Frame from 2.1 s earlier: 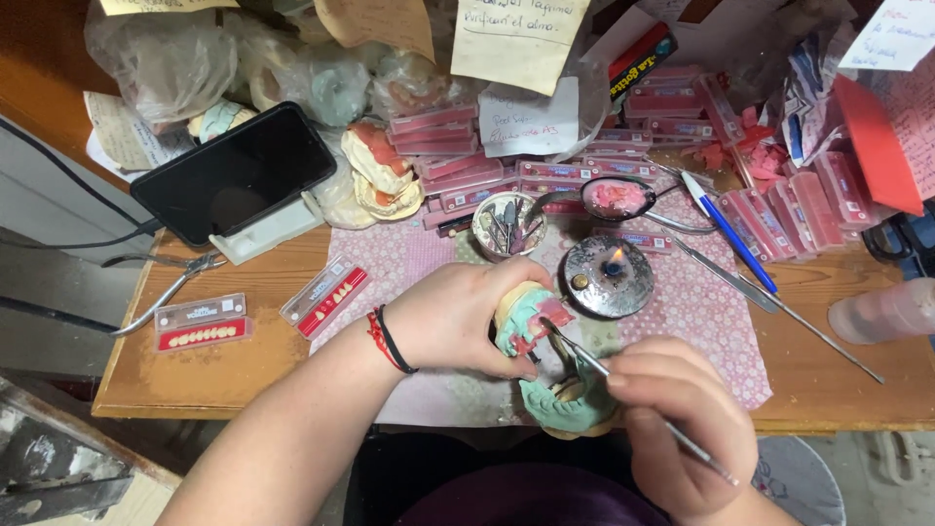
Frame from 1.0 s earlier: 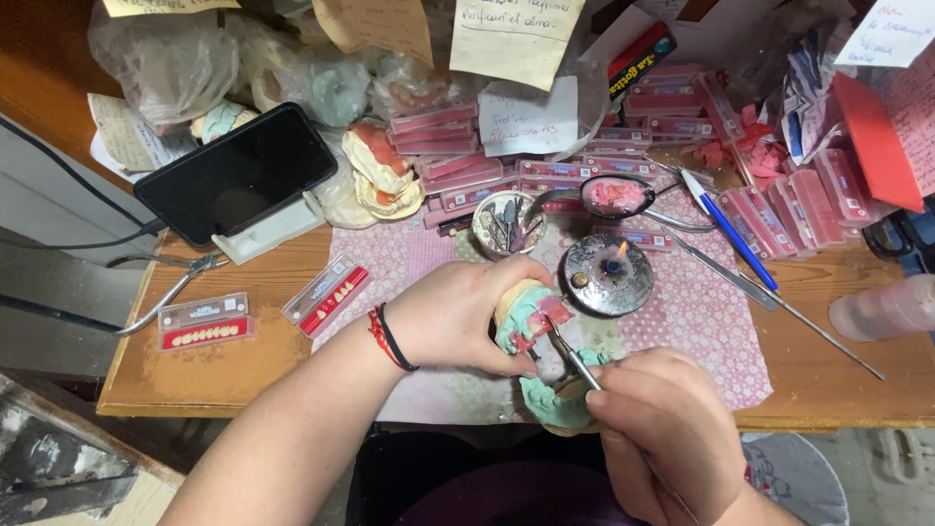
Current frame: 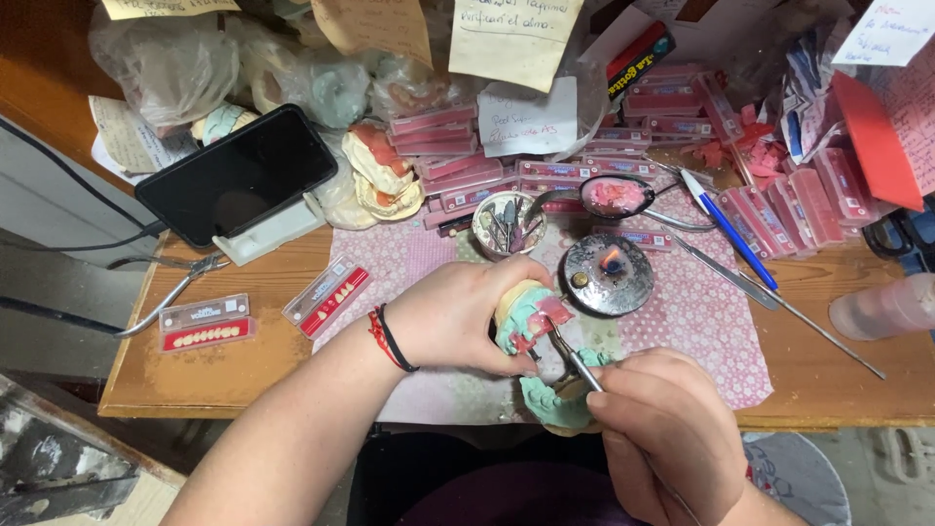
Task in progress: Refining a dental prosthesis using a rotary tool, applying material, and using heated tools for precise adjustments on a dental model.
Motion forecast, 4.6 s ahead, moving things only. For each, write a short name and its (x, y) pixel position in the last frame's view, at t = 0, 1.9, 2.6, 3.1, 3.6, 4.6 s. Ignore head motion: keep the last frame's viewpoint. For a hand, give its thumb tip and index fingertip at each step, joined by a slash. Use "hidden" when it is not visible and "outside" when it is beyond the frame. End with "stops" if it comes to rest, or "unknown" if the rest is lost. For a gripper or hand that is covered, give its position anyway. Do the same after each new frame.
green and yellow dental model on articulator: (548, 354) (515, 358) stops
slim metal wax carver: (624, 424) hidden hidden (701, 352) stops
small artificial tooth: hidden hidden hidden hidden (588, 433) (591, 336)
left hand: (536, 372)/(546, 292) (342, 486)/(355, 452) outside (360, 523)/outside (590, 454)/(585, 453) (443, 258)/(431, 290)

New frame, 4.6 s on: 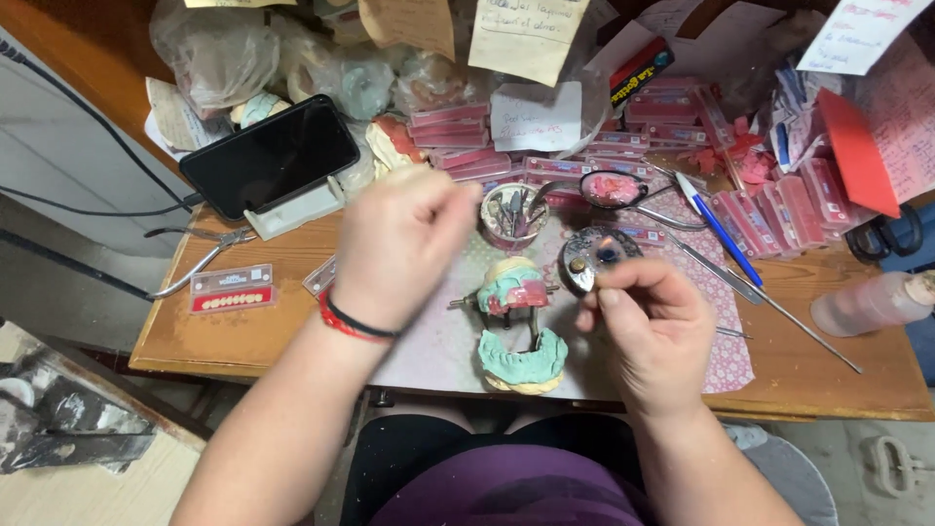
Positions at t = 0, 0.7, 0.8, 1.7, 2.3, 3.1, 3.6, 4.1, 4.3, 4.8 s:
green and yellow dental model on articulator: (517, 324) (520, 327) (521, 331) (525, 351) (523, 355) (526, 357) stops
small artificial tooth: (592, 281) hidden hidden (528, 351) stops
left hand: (466, 196)/(453, 227) (535, 322)/(543, 267) (519, 327)/(540, 273) (526, 339)/(549, 293) (541, 350)/(549, 295) (527, 345)/(551, 296) (529, 346)/(553, 297) (535, 348)/(553, 300) stops
right hand: (601, 293)/(601, 285) (558, 327)/(560, 319) (546, 345)/(541, 336) (524, 353)/(528, 361) (529, 370)/(545, 360) (537, 374)/(532, 365) (538, 370)/(538, 367) (537, 375)/(553, 372) (541, 376)/(536, 367) (539, 371)/(538, 369)

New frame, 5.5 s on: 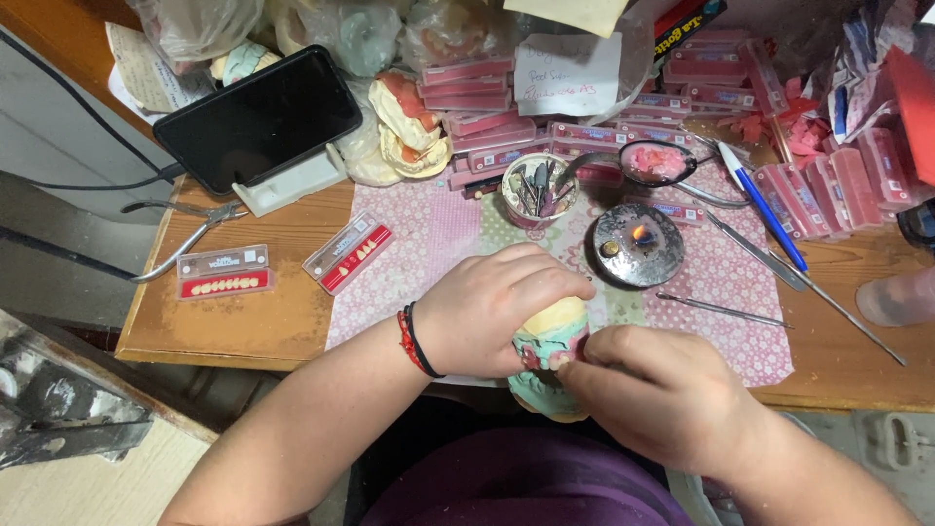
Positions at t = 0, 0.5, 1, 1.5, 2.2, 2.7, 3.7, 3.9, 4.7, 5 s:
green and yellow dental model on articulator: (551, 355) (552, 357) (551, 359) (551, 359) (549, 358) (547, 356) (545, 332) (553, 337) (563, 345) (566, 348)
small artificial tooth: (562, 358) (565, 363) (564, 366) (563, 363) (562, 361) (561, 360) (550, 317) (556, 332) (567, 348) (568, 354)
left hand: (570, 354)/(588, 295) (573, 358)/(590, 297) (569, 357)/(589, 297) (562, 354)/(588, 298) (561, 348)/(587, 297) (560, 348)/(586, 297) (551, 355)/(579, 258) (543, 395)/(585, 271) (559, 414)/(602, 294) (562, 339)/(602, 304)
right hand: (573, 373)/(574, 373) (579, 379)/(575, 374) (574, 387)/(572, 380) (572, 384)/(569, 374) (570, 372)/(570, 377) (562, 368)/(568, 377) (548, 423)/(587, 286) (554, 415)/(586, 288) (571, 396)/(597, 359) (574, 400)/(580, 374)

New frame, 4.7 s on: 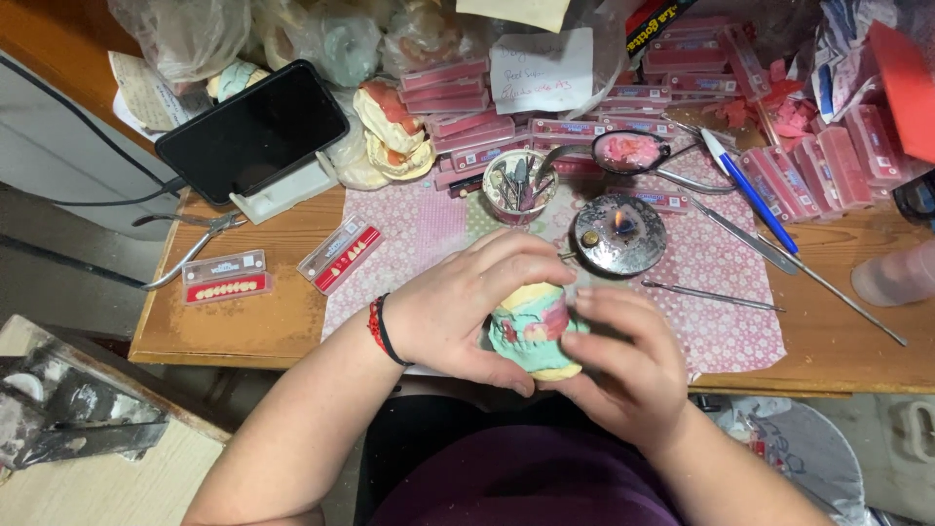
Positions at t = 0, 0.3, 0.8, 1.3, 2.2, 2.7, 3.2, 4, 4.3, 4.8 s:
left hand: (531, 396)/(569, 277) (519, 318)/(568, 287) (544, 330)/(569, 290) (541, 329)/(571, 292) (526, 317)/(576, 283) (557, 326)/(577, 282) (534, 319)/(578, 277) (555, 328)/(577, 274) stops
right hand: (547, 380)/(569, 342) (551, 384)/(554, 358) (550, 379)/(549, 356) (547, 377)/(553, 357) (550, 383)/(561, 363) (550, 379)/(558, 357) (562, 380)/(570, 357) (561, 379)/(565, 353) stops

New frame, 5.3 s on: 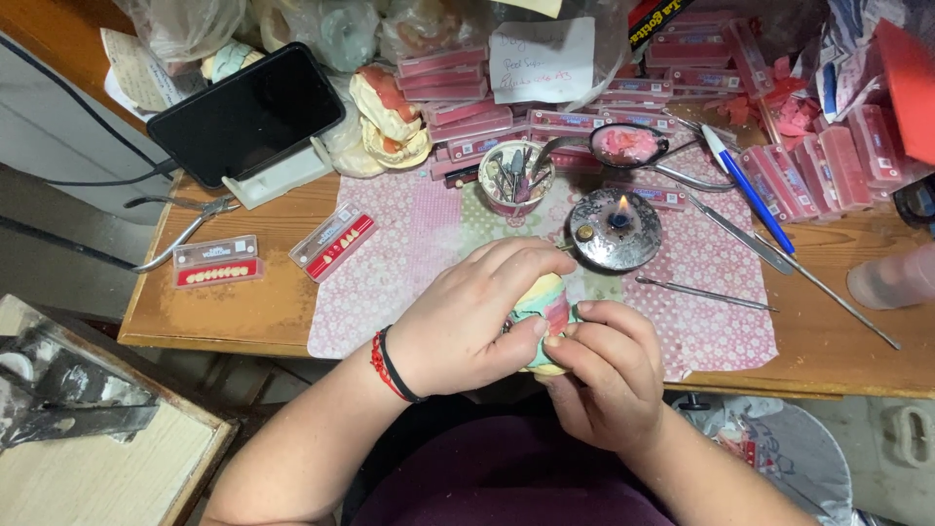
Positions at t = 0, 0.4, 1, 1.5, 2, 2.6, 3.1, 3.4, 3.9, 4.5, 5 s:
small artificial tooth: hidden hidden (531, 336) (531, 336) (531, 337) (530, 335) (532, 333) (529, 331) (531, 331) (527, 309) (526, 314)
left hand: (541, 323)/(569, 269) (543, 325)/(568, 270) (521, 349)/(559, 276) (536, 342)/(556, 276) (534, 337)/(557, 281) (532, 337)/(557, 283) (545, 365)/(552, 274) (545, 407)/(545, 273) (510, 370)/(552, 268) (498, 378)/(543, 247) (511, 416)/(545, 252)
right hand: (549, 373)/(558, 344) (547, 371)/(556, 344) (536, 383)/(565, 365) (538, 382)/(561, 362) (536, 382)/(562, 363) (536, 382)/(563, 362) (540, 380)/(567, 359) (536, 380)/(567, 358) stops

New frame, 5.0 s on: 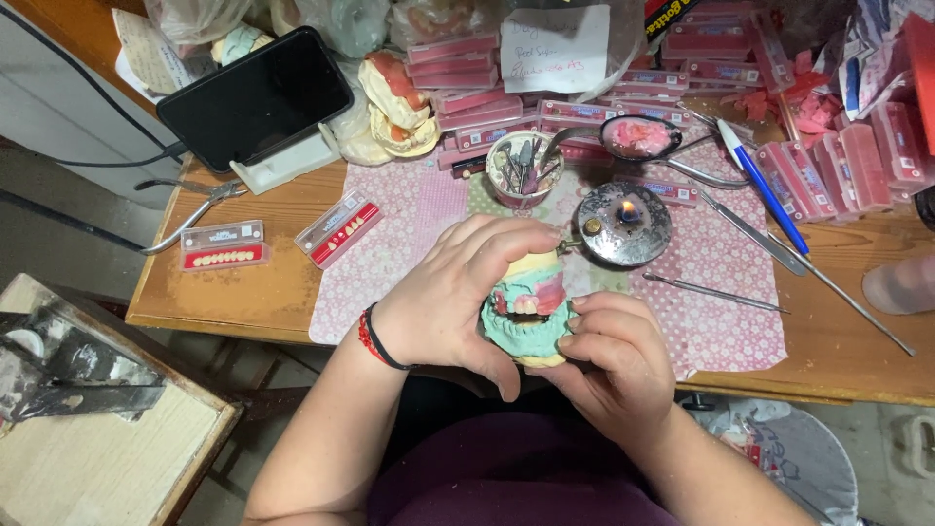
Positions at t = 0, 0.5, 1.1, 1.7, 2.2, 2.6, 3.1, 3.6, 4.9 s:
green and yellow dental model on articulator: (526, 308) (524, 308) (534, 314) (534, 315) (536, 310) (531, 295) (519, 272) stops
small artificial tooth: (530, 305) (526, 304) (538, 317) (538, 318) (542, 313) (533, 284) (526, 244) stops
left hand: (512, 407)/(551, 243) (518, 411)/(548, 241) (532, 411)/(558, 255) (538, 402)/(554, 253) (512, 313)/(560, 248) (509, 276)/(541, 222) (497, 245)/(508, 197) (516, 273)/(510, 250) (510, 270)/(511, 252)
right hand: (535, 370)/(567, 345) (532, 370)/(565, 348) (540, 370)/(580, 341) (539, 370)/(580, 342) (546, 366)/(582, 339) (546, 359)/(563, 340) (533, 269)/(544, 196) (522, 254)/(528, 183) (516, 254)/(519, 192)

